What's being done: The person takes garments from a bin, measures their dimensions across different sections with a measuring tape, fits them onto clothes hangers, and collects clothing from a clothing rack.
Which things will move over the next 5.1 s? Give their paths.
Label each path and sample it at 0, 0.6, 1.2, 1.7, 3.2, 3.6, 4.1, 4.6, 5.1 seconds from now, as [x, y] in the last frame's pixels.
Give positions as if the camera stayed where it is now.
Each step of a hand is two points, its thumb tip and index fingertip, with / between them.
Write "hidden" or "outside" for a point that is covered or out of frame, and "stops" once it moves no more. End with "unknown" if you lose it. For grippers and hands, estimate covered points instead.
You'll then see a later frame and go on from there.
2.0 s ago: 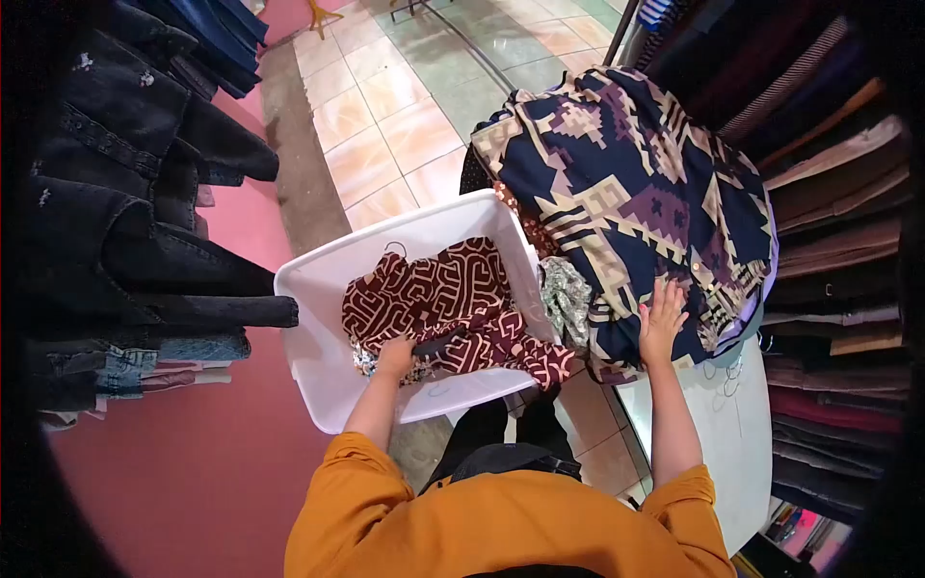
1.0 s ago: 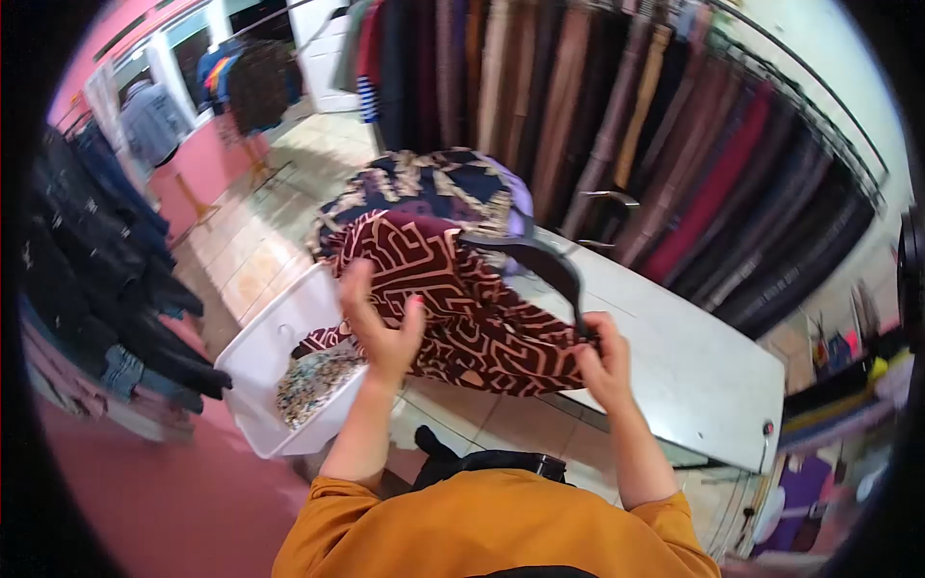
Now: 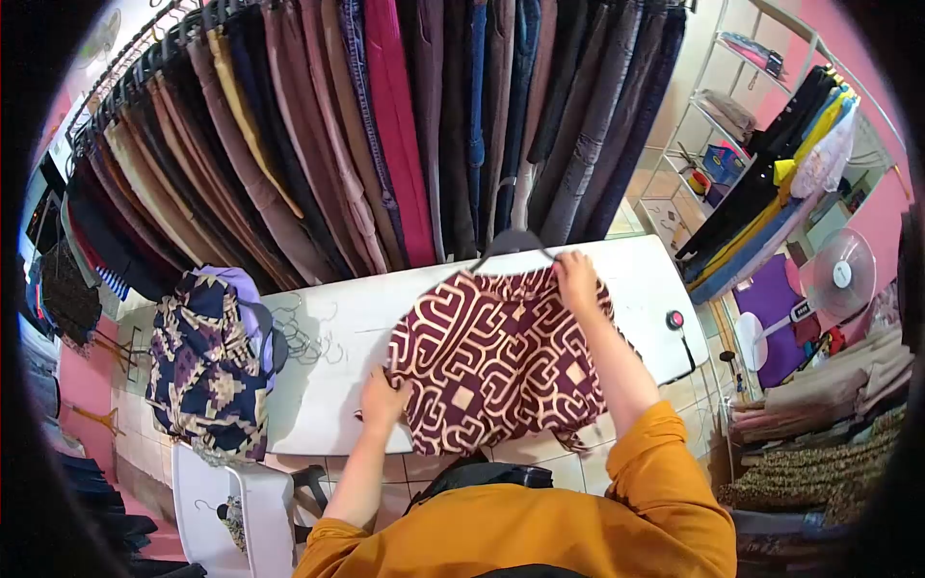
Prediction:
maroon patterned blouse: [499, 358] [504, 328] [525, 329] [537, 303] [536, 340] [533, 333] [537, 315] [544, 318] [530, 325]
black clothes hanger: [515, 243] [492, 230] [511, 239] [511, 239] [511, 239] [511, 239] hidden hidden hidden
left hand: [411, 385]/[389, 367] [467, 338]/[454, 308] [519, 401]/[514, 396] [504, 368]/[501, 368] [530, 368]/[530, 345] [528, 329]/[525, 314] [516, 293]/[528, 257] [507, 297]/[512, 264] [486, 320]/[470, 289]
right hand: [556, 265]/[559, 259] [525, 236]/[525, 228] [574, 389]/[580, 379] [595, 341]/[601, 342] [560, 352]/[551, 345] [541, 323]/[536, 302] [545, 305]/[540, 302] [540, 304]/[533, 307] [528, 313]/[523, 313]

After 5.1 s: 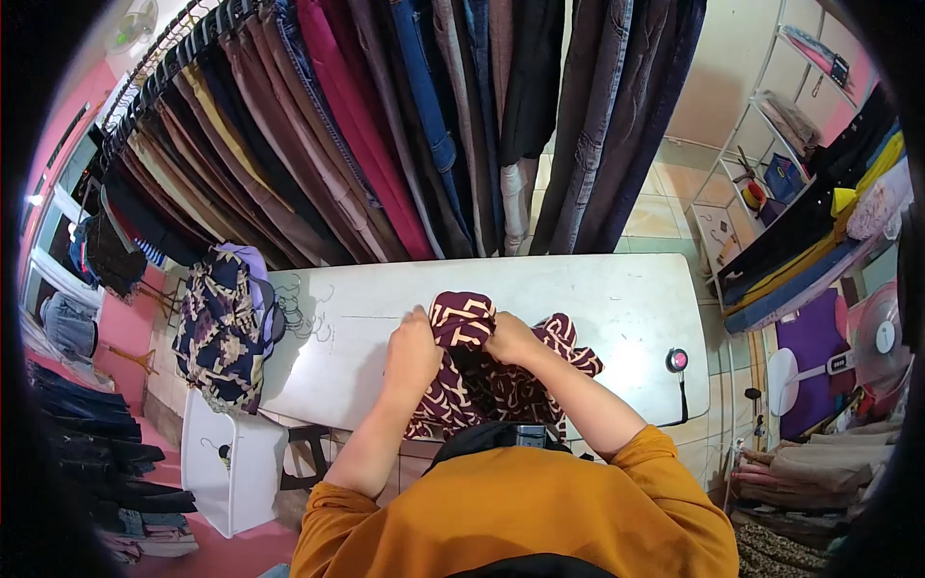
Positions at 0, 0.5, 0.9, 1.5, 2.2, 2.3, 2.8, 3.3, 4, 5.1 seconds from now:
maroon patterned blouse: [477, 347] [471, 353] [487, 372] [465, 314] [495, 336] [461, 339] [375, 341] [364, 350] [349, 362] [349, 362]
maroon patterned trousers: [484, 405] [484, 405] [465, 401] [458, 389] [322, 362] [262, 372] [196, 323] [402, 297] [556, 364] [538, 361]
black clothes hanger: hidden hidden [469, 355] [467, 330] [152, 391] [108, 410] hidden [427, 116] [525, 254] [533, 265]
pink and black tape measure: [676, 360] [676, 360] [676, 360] [676, 360] [676, 360] [676, 360] [676, 360] [676, 360] [676, 360] [538, 347]
left hand: [422, 336]/[411, 303] [450, 347]/[461, 356] [408, 395]/[414, 361] [434, 371]/[422, 355] [184, 421]/[189, 428] [148, 441]/[158, 450] [57, 371]/[69, 380] [318, 214]/[284, 251] [490, 299]/[475, 306] [526, 347]/[532, 343]
right hand: [482, 332]/[481, 330] [485, 337]/[486, 308] [487, 356]/[484, 343] [500, 331]/[501, 312] [501, 357]/[512, 309] [479, 358]/[485, 322] [357, 353]/[354, 333] [433, 349]/[435, 314] [592, 493]/[594, 493] [533, 355]/[538, 343]

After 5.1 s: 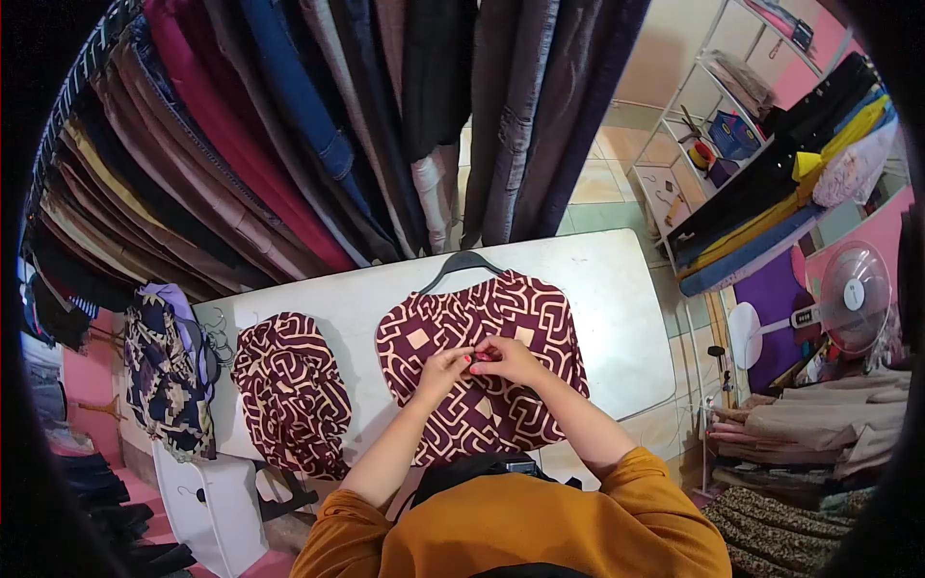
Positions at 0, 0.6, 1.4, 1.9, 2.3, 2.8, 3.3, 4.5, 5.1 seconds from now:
maroon patterned trousers: [484, 368] [484, 368] [484, 368] [484, 368] [484, 368] [444, 379] [527, 359] [504, 325] [519, 326]
black clothes hanger: [465, 262] [465, 262] [465, 262] [465, 262] [465, 262] [462, 277] [654, 295] stops
pink and black tape measure: [480, 355] [549, 279] [574, 399] [603, 402] [530, 399] [498, 303] [649, 327] [615, 318] [610, 317]
left hand: [466, 360]/[473, 353] [400, 303]/[397, 301] [498, 424]/[497, 424] [495, 439]/[491, 438] [508, 432]/[466, 415] [432, 445]/[408, 421] [505, 352]/[490, 316] [260, 332]/[255, 322] [518, 433]/[504, 433]
right hand: [475, 371]/[479, 353] [536, 284]/[551, 274] [568, 410]/[571, 397] [597, 413]/[608, 401] [530, 418]/[528, 400] [485, 322]/[482, 297] [641, 328]/[652, 315] [604, 333]/[610, 304] [602, 331]/[611, 303]

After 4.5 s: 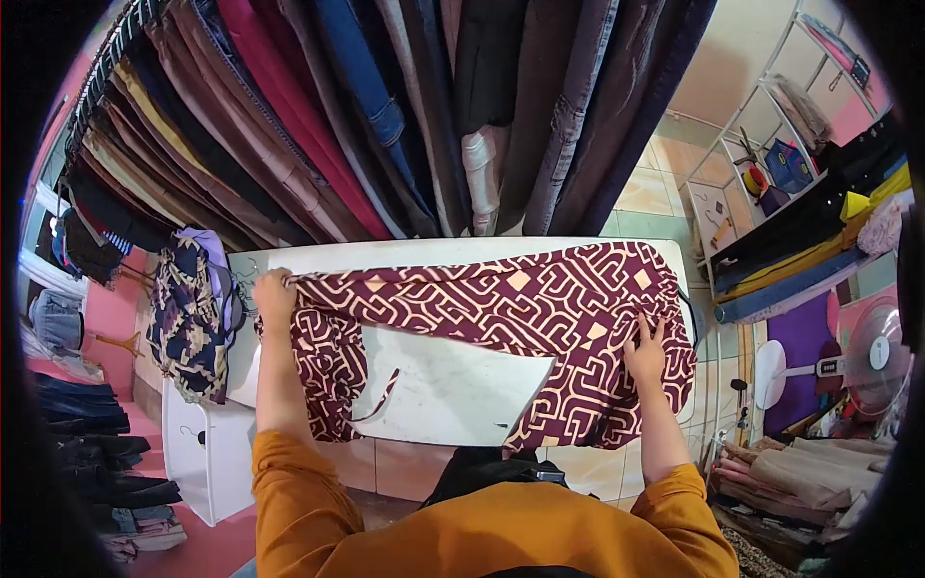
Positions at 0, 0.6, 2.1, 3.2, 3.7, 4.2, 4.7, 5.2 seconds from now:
maroon patterned trousers: [535, 318] [550, 322] [500, 329] stops
pink and black tape measure: [646, 329] [643, 333] [595, 348] [584, 344] [696, 343] [690, 283] [683, 278] [603, 302]
left hand: [289, 286]/[286, 275] [528, 428]/[514, 426] [330, 308]/[318, 288] [300, 343]/[298, 347] [298, 344]/[297, 347] [293, 287]/[294, 289] [313, 286]/[313, 287] [412, 300]/[413, 300]
right hand: [632, 343]/[643, 314] [630, 340]/[644, 313] [586, 347]/[602, 336] [594, 350]/[604, 341] [684, 352]/[699, 346] [693, 306]/[701, 301] [691, 309]/[699, 303] [590, 322]/[597, 310]

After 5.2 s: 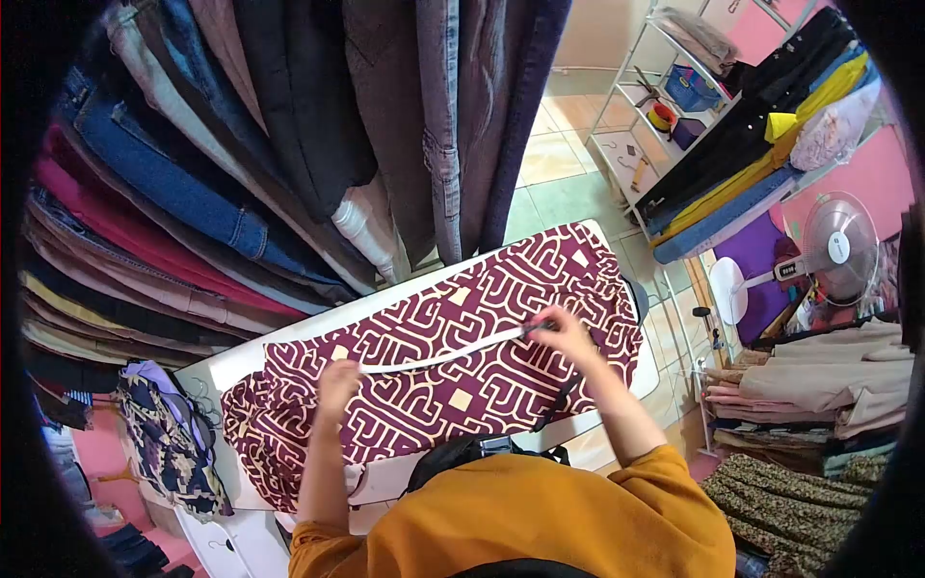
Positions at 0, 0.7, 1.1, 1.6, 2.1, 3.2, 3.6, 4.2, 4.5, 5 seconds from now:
maroon patterned blouse: [263, 441] [263, 441] [263, 441] [263, 441] [263, 441] [258, 521] [219, 512] [159, 486] [146, 462] [213, 505]
maroon patterned trousers: [462, 354] [458, 351] [495, 372] [428, 403] [417, 382] [362, 518] stops
black clothes hanger: [639, 299] [639, 299] [617, 287] [409, 289] [380, 272] hidden hidden hidden hidden hidden
pink and black tape measure: [541, 327] [623, 347] [610, 333] [455, 317] [450, 272] [595, 311] stops
left hand: [356, 369]/[357, 368] [363, 402]/[354, 387] [414, 493]/[392, 479] [441, 523]/[427, 524] [425, 447]/[379, 437] [214, 488]/[219, 480] [177, 504]/[170, 494] unknown
right hand: [534, 336]/[539, 321] [613, 352]/[626, 336] [602, 342]/[611, 320] [459, 334]/[449, 309] [446, 284]/[441, 269] [261, 507]/[214, 464] [151, 479]/[158, 473] [154, 373]/[132, 362] [166, 307]/[155, 291] [164, 458]/[159, 446]

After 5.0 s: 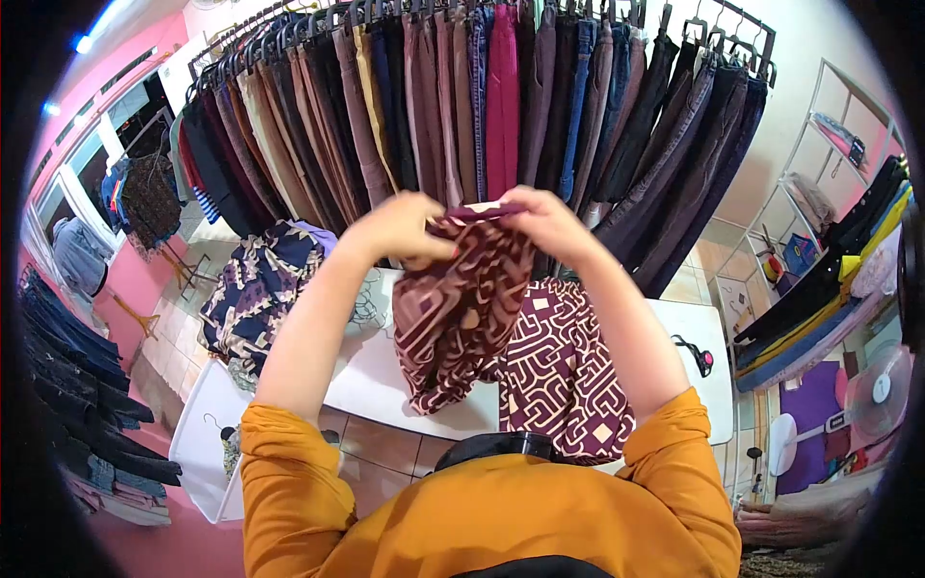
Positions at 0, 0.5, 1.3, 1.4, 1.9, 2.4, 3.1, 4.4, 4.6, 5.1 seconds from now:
maroon patterned blouse: [460, 296] [497, 283] [473, 247] [469, 273] [496, 298] [618, 370] [571, 292] [589, 289] [577, 290] [584, 283]
left hand: [450, 250]/[435, 240] [431, 234]/[438, 211] [466, 210]/[463, 184] [437, 255]/[429, 223] [454, 289]/[462, 255] [573, 387]/[569, 387] [566, 292]/[560, 285] [595, 267]/[600, 251] [582, 263]/[585, 263] [595, 259]/[601, 254]
right hand: [500, 220]/[493, 215] [562, 228]/[563, 215] [526, 268]/[530, 244] [539, 293]/[556, 267] [546, 316]/[553, 296] [671, 372]/[645, 344] [591, 273]/[596, 268] [608, 301]/[604, 307] [605, 289]/[600, 300] [604, 289]/[597, 300]

